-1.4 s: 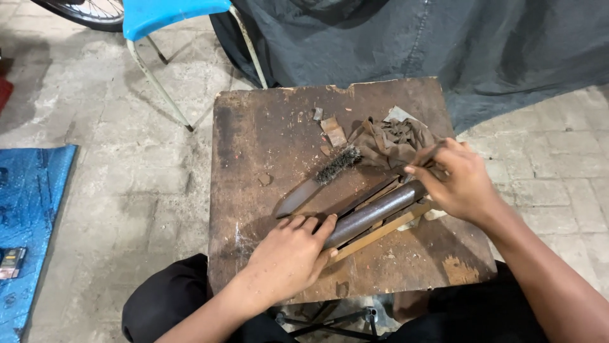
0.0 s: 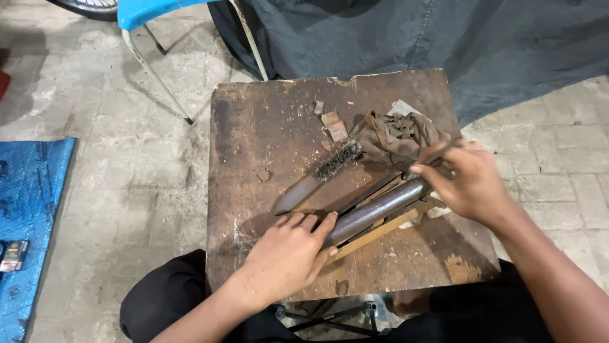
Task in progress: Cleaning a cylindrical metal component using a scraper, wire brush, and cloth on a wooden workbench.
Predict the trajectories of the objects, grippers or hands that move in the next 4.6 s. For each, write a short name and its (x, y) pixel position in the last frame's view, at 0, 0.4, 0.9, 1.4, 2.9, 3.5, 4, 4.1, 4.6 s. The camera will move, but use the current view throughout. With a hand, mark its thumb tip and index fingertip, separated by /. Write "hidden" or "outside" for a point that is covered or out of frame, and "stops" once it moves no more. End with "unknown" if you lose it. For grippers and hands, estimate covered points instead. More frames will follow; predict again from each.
thin metal scraper: (434, 158) (460, 155) (473, 154) (490, 161) (433, 175) (475, 169) (472, 169) (452, 170) (473, 161)
right hand: (418, 170)/(418, 162) (431, 165)/(435, 162) (448, 157)/(437, 159) (451, 160)/(447, 165) (422, 180)/(421, 176) (458, 162)/(450, 162) (450, 167)/(440, 167) (434, 171)/(432, 170) (449, 161)/(447, 163)

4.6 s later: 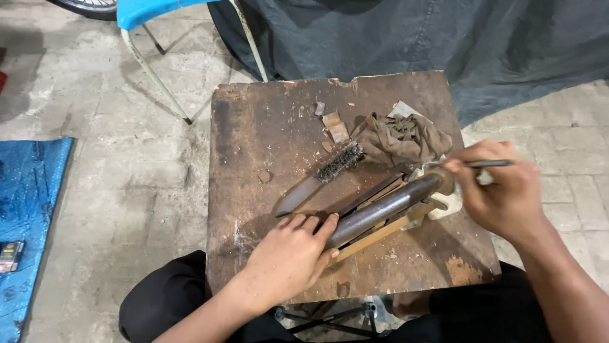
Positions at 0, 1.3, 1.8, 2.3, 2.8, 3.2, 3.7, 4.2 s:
thin metal scraper: (475, 164) (434, 174) (462, 167) (483, 166) (464, 168) (465, 166) (484, 162) (471, 171)
right hand: (451, 164)/(449, 166) (424, 179)/(421, 175) (444, 163)/(441, 164) (455, 163)/(452, 160) (450, 168)/(440, 160) (453, 170)/(440, 172) (464, 159)/(454, 163) (453, 167)/(444, 177)

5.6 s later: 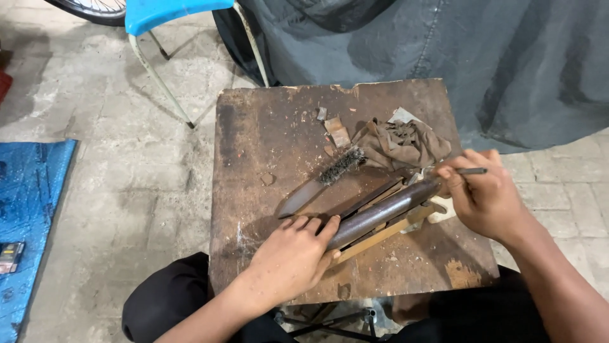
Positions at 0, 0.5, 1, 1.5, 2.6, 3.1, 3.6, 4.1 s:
thin metal scraper: (459, 171) (489, 172) (473, 173) (448, 177) (477, 175) (459, 175) (492, 175) (451, 180)
right hand: (450, 172)/(441, 183) (466, 168)/(463, 194) (457, 171)/(450, 187) (436, 181)/(428, 180) (456, 172)/(448, 186) (445, 176)/(438, 185) (462, 170)/(458, 192) (443, 183)/(431, 188)

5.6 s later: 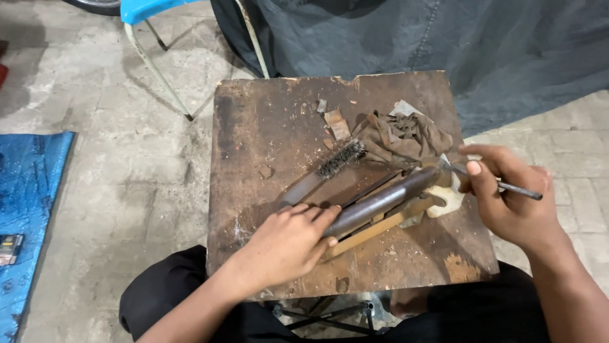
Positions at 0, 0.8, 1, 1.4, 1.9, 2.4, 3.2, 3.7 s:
rusty metal cylinder with hinged frame: (367, 212) (360, 199) (362, 199) (359, 199) stops
thin metal scraper: (496, 183) (460, 194) (479, 186) (470, 187) (453, 206) (472, 188) (452, 164) (460, 162)
left hand: (330, 237)/(338, 215) (322, 222)/(333, 200) (328, 224)/(333, 196) (324, 219)/(329, 194) (323, 218)/(330, 193) (326, 221)/(330, 194) (322, 215)/(328, 193) (322, 215)/(326, 192)
right hand: (473, 164)/(463, 160) (442, 193)/(437, 186) (456, 182)/(450, 175) (448, 182)/(440, 184) (435, 196)/(432, 208) (452, 181)/(442, 186) (446, 187)/(451, 179) (452, 183)/(451, 163)

